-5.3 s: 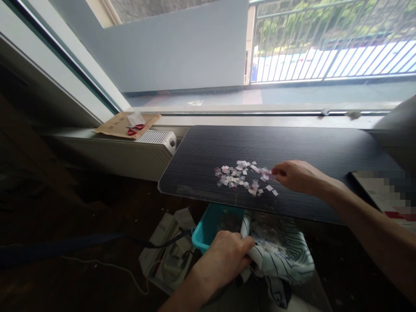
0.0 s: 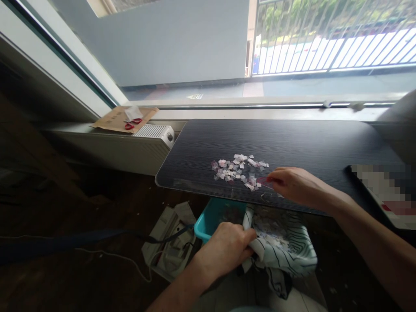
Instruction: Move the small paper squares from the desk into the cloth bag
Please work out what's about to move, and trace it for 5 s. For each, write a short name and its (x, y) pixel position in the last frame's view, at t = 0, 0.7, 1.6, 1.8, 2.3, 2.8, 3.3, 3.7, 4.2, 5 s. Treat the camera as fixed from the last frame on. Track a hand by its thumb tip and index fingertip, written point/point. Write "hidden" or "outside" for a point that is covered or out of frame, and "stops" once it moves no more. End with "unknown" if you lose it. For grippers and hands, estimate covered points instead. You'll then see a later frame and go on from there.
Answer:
pink transparent plastic ruler: (266, 181) (287, 202) (272, 178) (271, 177) (301, 173) (302, 200) (296, 213) (288, 194) (265, 189) (271, 188)
teal plastic basket: (220, 218) (221, 217) (220, 218) (220, 217) (223, 217) (234, 215) (231, 215) (229, 215) (227, 216) (230, 214)
striped cloth bag: (281, 242) (283, 242) (283, 242) (282, 242) (283, 242) (297, 249) (293, 249) stops
left hand: (253, 249)/(249, 245) (252, 246)/(250, 245) (253, 248)/(250, 244) (252, 248)/(249, 244) (254, 247)/(252, 244) (262, 248)/(262, 247) (260, 246)/(260, 246) (260, 247)/(258, 243) (261, 247)/(257, 240) (262, 244)/(260, 238)
right hand: (272, 181)/(269, 186) (295, 203)/(295, 213) (276, 179)/(274, 185) (276, 179)/(276, 186) (308, 176)/(308, 181) (313, 205)/(304, 209) (307, 214)/(297, 216) (297, 197)/(290, 199) (273, 187)/(266, 189) (278, 193)/(271, 194)

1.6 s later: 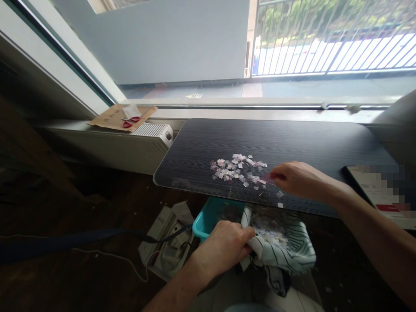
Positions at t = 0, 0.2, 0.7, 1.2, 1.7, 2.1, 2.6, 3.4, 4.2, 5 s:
pink transparent plastic ruler: (270, 178) (269, 176) (299, 173) (300, 200) (294, 213) (286, 193) (263, 189) (269, 188) (237, 191) (245, 163)
teal plastic basket: (218, 217) (218, 217) (221, 216) (232, 214) (229, 214) (228, 214) (225, 215) (228, 213) (215, 214) (202, 218)
striped cloth bag: (280, 241) (279, 241) (280, 241) (293, 248) (290, 247) (289, 244) (288, 244) (291, 245) (274, 240) (255, 238)
pile of small paper squares: (237, 170) (236, 170) (236, 168) (236, 168) (236, 168) (236, 168) (236, 171) (232, 168) (232, 168) (228, 167)
left hand: (250, 247)/(247, 243) (250, 247)/(247, 243) (252, 246)/(250, 243) (259, 247)/(259, 246) (257, 245)/(257, 245) (258, 246)/(256, 242) (258, 245)/(255, 239) (259, 243)/(258, 237) (244, 242)/(245, 236) (227, 249)/(225, 246)
right hand: (274, 179)/(272, 184) (274, 178)/(273, 185) (306, 176)/(305, 181) (310, 205)/(301, 208) (304, 213)/(294, 216) (294, 196)/(287, 199) (271, 187)/(264, 189) (276, 193)/(269, 194) (241, 191)/(237, 195) (250, 165)/(244, 163)

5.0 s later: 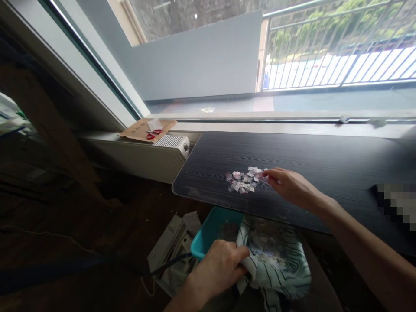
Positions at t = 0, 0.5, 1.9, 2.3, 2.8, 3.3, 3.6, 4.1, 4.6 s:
pink transparent plastic ruler: (263, 176) (266, 186) (269, 184) (272, 190) (286, 179) (297, 191) (291, 177) (277, 170) (279, 173)
teal plastic basket: (218, 231) (217, 230) (223, 232) (223, 231) (226, 231) stops
striped cloth bag: (275, 258) (275, 258) (283, 262) (284, 261) (287, 262) (286, 261) (288, 263) (288, 261) (287, 259)
left hand: (244, 267)/(242, 264) (243, 267)/(241, 264) (252, 268)/(250, 263) (252, 268)/(251, 264) (256, 267)/(254, 265) (255, 267)/(254, 265) (257, 267)/(255, 266) (256, 268)/(254, 264) (255, 265)/(253, 262)
right hand: (269, 178)/(262, 177) (276, 187)/(267, 188) (274, 186)/(268, 189) (275, 190)/(272, 196) (294, 181)/(287, 183) (301, 190)/(297, 195) (298, 178)/(292, 182) (283, 172)/(276, 174) (284, 173)/(280, 177)

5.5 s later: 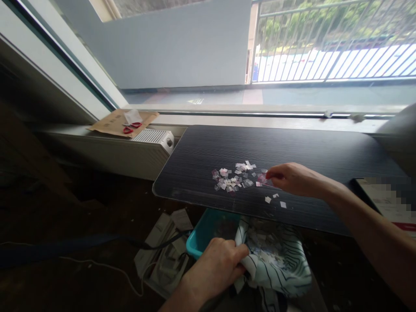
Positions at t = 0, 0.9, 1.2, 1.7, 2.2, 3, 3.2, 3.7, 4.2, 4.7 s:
pink transparent plastic ruler: (265, 177) (271, 184) (272, 184) (278, 186) (280, 187) (281, 184) (284, 185) (292, 190) (287, 211) (287, 211)
teal plastic basket: (213, 231) (214, 231) (213, 231) (214, 232) (214, 233) (213, 232) (214, 232) (217, 231) (222, 231) (215, 232)
striped cloth bag: (274, 257) (274, 258) (274, 259) (275, 260) (276, 261) (273, 259) (274, 259) (278, 259) (288, 262) (279, 259)
left hand: (243, 266)/(241, 263) (244, 268)/(242, 263) (244, 267)/(242, 264) (244, 267)/(243, 265) (245, 268)/(244, 266) (242, 268)/(241, 265) (244, 266)/(242, 264) (246, 267)/(245, 264) (254, 266)/(252, 263) (247, 264)/(246, 266)
right hand: (271, 179)/(269, 185) (278, 186)/(273, 191) (279, 186)/(274, 189) (286, 189)/(282, 193) (290, 189)/(287, 194) (289, 186)/(288, 191) (292, 188)/(289, 193) (298, 193)/(296, 199) (294, 209)/(288, 215) (296, 216)/(286, 217)

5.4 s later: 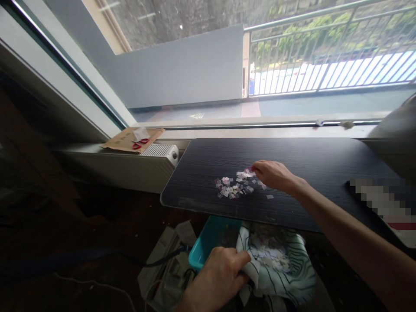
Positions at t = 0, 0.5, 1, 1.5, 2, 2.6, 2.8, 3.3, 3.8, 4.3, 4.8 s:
pink transparent plastic ruler: (252, 169) (254, 169) (261, 164) (281, 191) (285, 190) (265, 192) (259, 216) (260, 196) (249, 218) (240, 192) (250, 186)
teal plastic basket: (215, 240) (218, 237) (221, 237) (220, 238) (219, 239) (247, 239) (250, 237) (247, 239) (242, 238) (231, 239) (221, 240)
striped cloth bag: (276, 263) (277, 262) (279, 263) (282, 262) (279, 263) (318, 277) (326, 283) (319, 279) (310, 282) (294, 266) (279, 254)
left hand: (247, 274)/(246, 271) (247, 268)/(248, 267) (248, 270)/(250, 270) (250, 271)/(249, 269) (249, 271)/(248, 271) (282, 275)/(278, 269) (286, 277)/(283, 272) (283, 281)/(279, 273) (276, 277)/(273, 272) (262, 280)/(259, 271) (251, 278)/(248, 272)
right hand: (255, 170)/(253, 173) (260, 168)/(255, 169) (266, 167)/(260, 169) (288, 194)/(282, 196) (293, 193)/(287, 195) (270, 196)/(264, 197) (269, 213)/(262, 217) (266, 199)/(260, 199) (259, 219)/(255, 226) (246, 194)/(239, 196) (263, 185)/(253, 187)

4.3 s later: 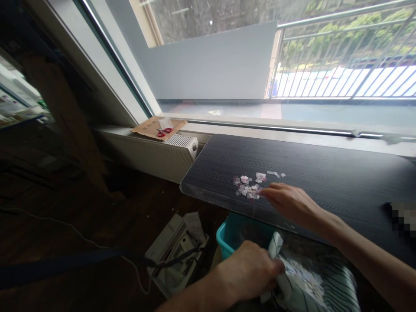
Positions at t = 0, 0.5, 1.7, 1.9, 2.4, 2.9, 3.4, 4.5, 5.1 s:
pink transparent plastic ruler: (260, 192) (269, 189) (281, 191) (292, 196) (302, 204) (301, 201) (300, 198) (345, 230) (274, 195)
teal plastic basket: (244, 237) (234, 236) (239, 240) (238, 238) (244, 238) (244, 237) (241, 237) (253, 236) (241, 237)
striped cloth bag: (312, 277) (295, 262) (307, 287) (304, 283) (314, 288) (314, 284) (311, 283) (325, 289) (311, 286)
pile of small paper squares: (250, 185) (249, 188) (257, 192) stops
left hand: (275, 284)/(272, 274) (262, 279)/(259, 272) (266, 288)/(265, 281) (266, 285)/(265, 279) (273, 283)/(271, 277) (275, 280)/(273, 277) (272, 282)/(271, 278) (278, 276)/(282, 277) (271, 284)/(271, 277)
right hand: (268, 195)/(258, 196) (285, 189)/(272, 189) (293, 194)/(284, 196) (305, 200)/(295, 202) (316, 206)/(309, 210) unknown

